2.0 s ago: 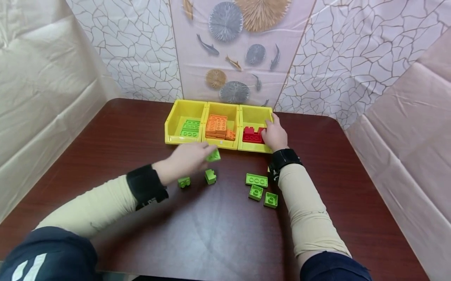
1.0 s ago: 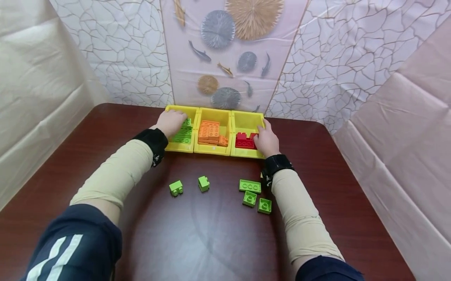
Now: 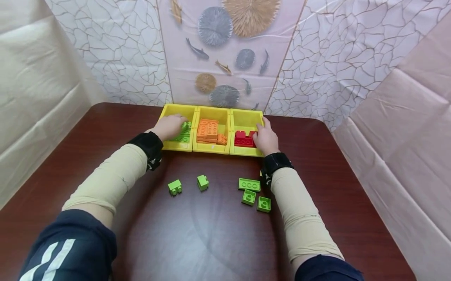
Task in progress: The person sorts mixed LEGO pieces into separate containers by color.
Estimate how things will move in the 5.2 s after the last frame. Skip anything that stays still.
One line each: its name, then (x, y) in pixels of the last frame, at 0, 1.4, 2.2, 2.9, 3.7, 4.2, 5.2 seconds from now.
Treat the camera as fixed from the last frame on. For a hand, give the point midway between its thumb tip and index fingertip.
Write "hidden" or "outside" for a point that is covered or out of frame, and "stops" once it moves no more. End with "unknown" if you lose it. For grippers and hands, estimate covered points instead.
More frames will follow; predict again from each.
long green LEGO brick: (249, 185) (253, 185) (199, 147) (185, 122) stops
small green LEGO brick: (203, 183) (203, 183) (203, 183) (203, 183) (203, 183) (203, 183) (191, 150)
left hand: (190, 124) (251, 182) (203, 147) (186, 120) (188, 123) (196, 149) (199, 152)

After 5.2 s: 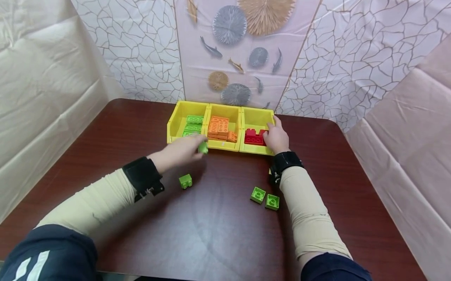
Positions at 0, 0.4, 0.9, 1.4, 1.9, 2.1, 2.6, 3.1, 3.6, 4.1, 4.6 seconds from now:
small green LEGO brick: (203, 147) (198, 124) (200, 127) (197, 126) (197, 126) (197, 126) (197, 126) (197, 126) hidden hidden hidden
small green LEGO brick: (185, 181) (185, 181) (185, 181) (185, 181) (185, 181) (185, 181) (186, 183) (180, 143) (190, 124) stops
left hand: (210, 148) (203, 124) (206, 122) (202, 125) (190, 144) (193, 162) (196, 183) (192, 144) (195, 124) stops

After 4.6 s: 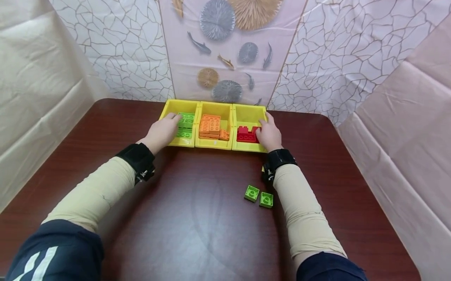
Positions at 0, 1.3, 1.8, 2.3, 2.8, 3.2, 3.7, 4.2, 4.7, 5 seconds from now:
square green LEGO brick: (252, 194) (252, 194) (227, 174) (180, 136) (186, 132) (187, 131) (187, 136) stops
square green LEGO brick: (266, 200) (266, 200) (266, 200) (266, 200) (266, 200) (266, 200) (266, 200) (266, 200) (268, 203) (258, 194)
left hand: (185, 121) (258, 192) (234, 173) (189, 138) (194, 130) (192, 131) (208, 153) (258, 185) (273, 201) (263, 192)

